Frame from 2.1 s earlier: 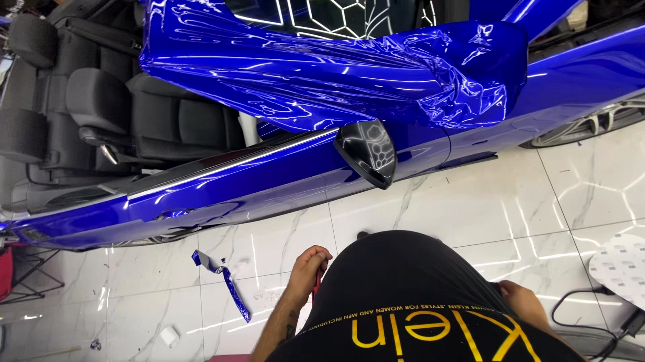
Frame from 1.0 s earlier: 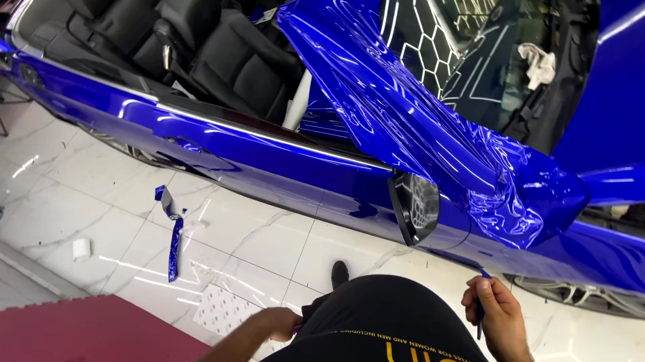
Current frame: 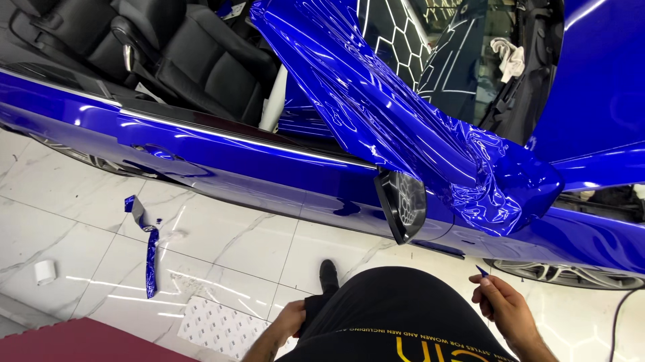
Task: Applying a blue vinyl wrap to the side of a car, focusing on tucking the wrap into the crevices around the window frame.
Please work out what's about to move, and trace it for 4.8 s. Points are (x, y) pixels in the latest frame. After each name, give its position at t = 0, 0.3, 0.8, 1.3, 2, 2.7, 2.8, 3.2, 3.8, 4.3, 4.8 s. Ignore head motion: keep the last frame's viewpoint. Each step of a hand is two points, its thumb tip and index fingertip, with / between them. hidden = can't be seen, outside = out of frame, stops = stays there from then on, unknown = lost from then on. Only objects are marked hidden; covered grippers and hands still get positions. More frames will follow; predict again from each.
large blue vinyl wrap sheet: (395, 116) (395, 116) (395, 116) (395, 116) (395, 116) (395, 116) (384, 115) (381, 110) (373, 93) (370, 82) (370, 86)
thin blue tucking tool: (488, 287) (475, 291) (475, 302) (481, 311) (496, 284) (409, 139) (395, 126) (347, 43) (316, 12) (298, 11) (296, 16)
left hand: (313, 312)/(321, 308) (320, 310)/(319, 294) (316, 314)/(320, 312) (307, 304)/(309, 309) (292, 292)/(295, 295) (284, 89)/(289, 86) (283, 77)/(289, 74) (281, 52)/(280, 59) (282, 68)/(277, 64) (272, 69)/(267, 73) (272, 64)/(275, 59)
right hand: (485, 281)/(469, 282) (475, 297)/(466, 290) (474, 311)/(467, 302) (481, 319)/(476, 309) (487, 281)/(489, 269) (394, 136)/(396, 133) (381, 123)/(383, 120) (332, 48)/(333, 45) (304, 16)/(303, 19) (286, 14)/(284, 13) (283, 17)/(280, 17)

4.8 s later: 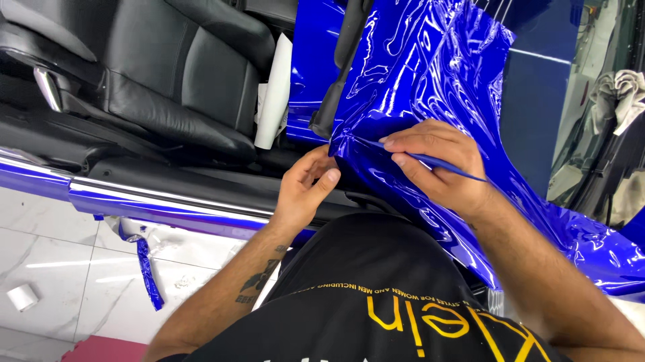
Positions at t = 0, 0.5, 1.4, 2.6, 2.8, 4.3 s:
large blue vinyl wrap sheet: (428, 111) (421, 108) (424, 153) (411, 124) (407, 120) (395, 149)
thin blue tucking tool: (423, 159) (422, 155) (494, 242) (474, 177) (477, 179) (439, 156)
left hand: (337, 173)/(335, 151) (337, 162)/(341, 155) (361, 216)/(360, 190) (305, 160)/(317, 157) (306, 164)/(319, 160) (325, 163)/(350, 163)
right hand: (392, 151)/(385, 148) (392, 152)/(384, 147) (473, 237)/(469, 222) (442, 171)/(440, 161) (446, 175)/(442, 165) (411, 147)/(403, 140)

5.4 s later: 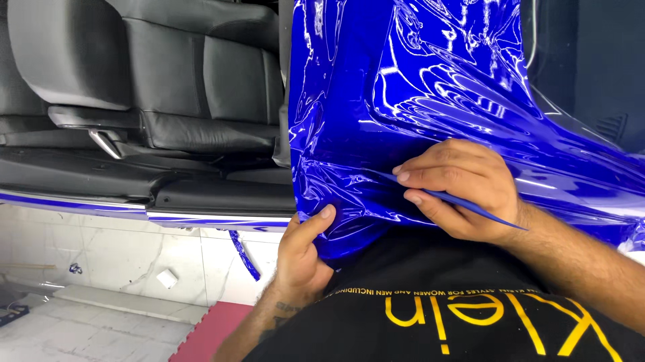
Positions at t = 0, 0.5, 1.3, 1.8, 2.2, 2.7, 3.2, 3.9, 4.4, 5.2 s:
large blue vinyl wrap sheet: (428, 126) (428, 126) (427, 131) (424, 132) (423, 136) (418, 139) (417, 138) (411, 141) (416, 148) (427, 132)
thin blue tucking tool: (448, 197) (445, 195) (435, 196) (418, 199) (402, 204) (380, 202) (381, 207) (397, 202) (428, 207) (500, 221)
left hand: (332, 207)/(344, 196) (317, 213)/(338, 195) (313, 233)/(331, 194) (310, 237)/(329, 194) (310, 232)/(329, 191) (309, 234)/(330, 191) (310, 232)/(333, 193) (309, 232)/(331, 191) (277, 209)/(335, 184) unknown
right hand: (405, 190)/(395, 183) (400, 189)/(397, 178) (386, 191)/(384, 178) (371, 191)/(370, 183) (362, 193)/(358, 189) (347, 192)/(341, 187) (346, 199)/(342, 194) (358, 194)/(357, 191) (392, 201)/(386, 194) (455, 209)/(448, 202)

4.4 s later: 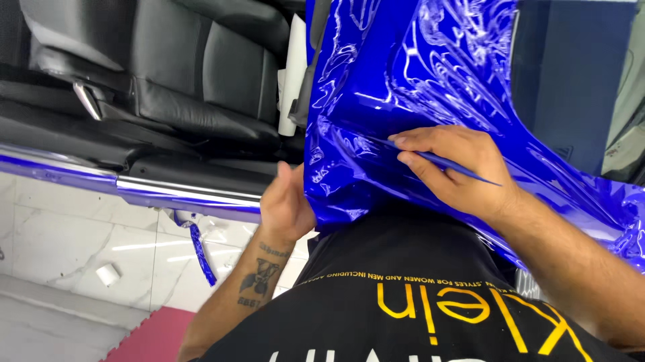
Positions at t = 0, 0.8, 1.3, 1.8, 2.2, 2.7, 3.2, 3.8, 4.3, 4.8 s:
large blue vinyl wrap sheet: (423, 116) (419, 128) (418, 132) (420, 137) (418, 139) (418, 131) (425, 123) (434, 116) (430, 125) (420, 110)
thin blue tucking tool: (433, 158) (490, 176) (478, 159) (473, 155) (465, 155) (462, 157) (446, 169) (486, 155) (494, 188) (491, 176)
right hand: (402, 152)/(397, 146) (454, 164)/(448, 158) (443, 147)/(438, 141) (439, 144)/(432, 136) (429, 144)/(424, 135) (428, 142)/(423, 138) (412, 154)/(409, 149) (453, 145)/(448, 138) (459, 173)/(461, 164) (455, 168)/(453, 161)

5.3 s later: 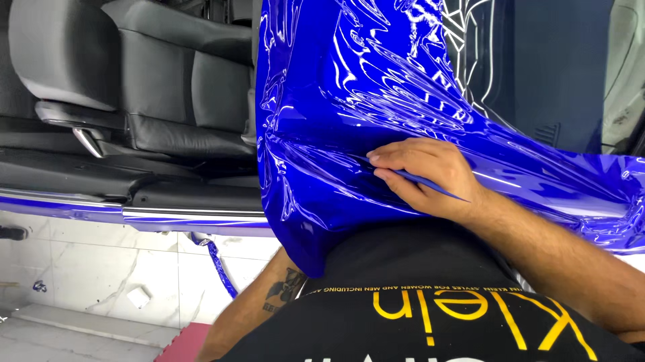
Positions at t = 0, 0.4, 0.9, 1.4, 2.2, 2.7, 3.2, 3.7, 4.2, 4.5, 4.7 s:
large blue vinyl wrap sheet: (383, 126) (384, 134) (380, 128) (389, 124) (401, 128) (409, 143) (418, 161) (428, 170) (440, 171) (452, 173) (443, 163)
thin blue tucking tool: (409, 177) (412, 182) (418, 187) (423, 188) (427, 195) (450, 210) (460, 218) (523, 225) (638, 334) (610, 304) (530, 239)
left hand: (333, 184)/(331, 194) (334, 189)/(329, 199) (348, 185)/(335, 195) (351, 203)/(335, 210) (348, 230)/(349, 214) (385, 222)/(382, 183) (379, 217)/(368, 192) (378, 208)/(375, 194) (398, 203)/(397, 188) (387, 204)/(383, 187) (387, 202)/(386, 184)
right hand: (377, 168)/(370, 163) (374, 169)/(367, 164) (384, 179)/(382, 176) (391, 182)/(390, 179) (392, 188)/(389, 186) (412, 203)/(412, 199) (424, 212)/(423, 209) (479, 205)/(474, 202) (602, 300)/(599, 297) (579, 279)/(561, 251) (501, 226)/(486, 211)

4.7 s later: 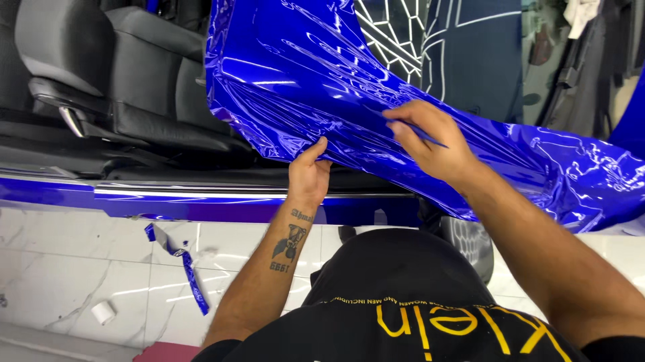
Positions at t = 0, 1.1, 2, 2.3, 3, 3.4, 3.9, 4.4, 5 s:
large blue vinyl wrap sheet: (368, 106) (353, 101) (354, 100) (356, 97) (352, 95) (349, 95) (349, 98) (349, 93) (359, 105)
thin blue tucking tool: (415, 131) (381, 116) (379, 112) (375, 112) (360, 112) (353, 111) (344, 92) (341, 103) (387, 119)
left hand: (325, 139)/(327, 127) (319, 141)/(310, 137) (308, 143)/(309, 127) (306, 143)/(309, 124) (302, 142)/(309, 126) (303, 144)/(313, 129) (301, 145)/(313, 129) (307, 151)/(316, 133) (311, 148)/(316, 136)
right hand: (393, 120)/(384, 113) (359, 114)/(355, 110) (357, 116)/(353, 113) (356, 117)/(353, 114) (339, 115)/(338, 113) (332, 113)/(333, 111) (322, 94)/(319, 94) (323, 109)/(323, 106) (365, 124)/(365, 120)

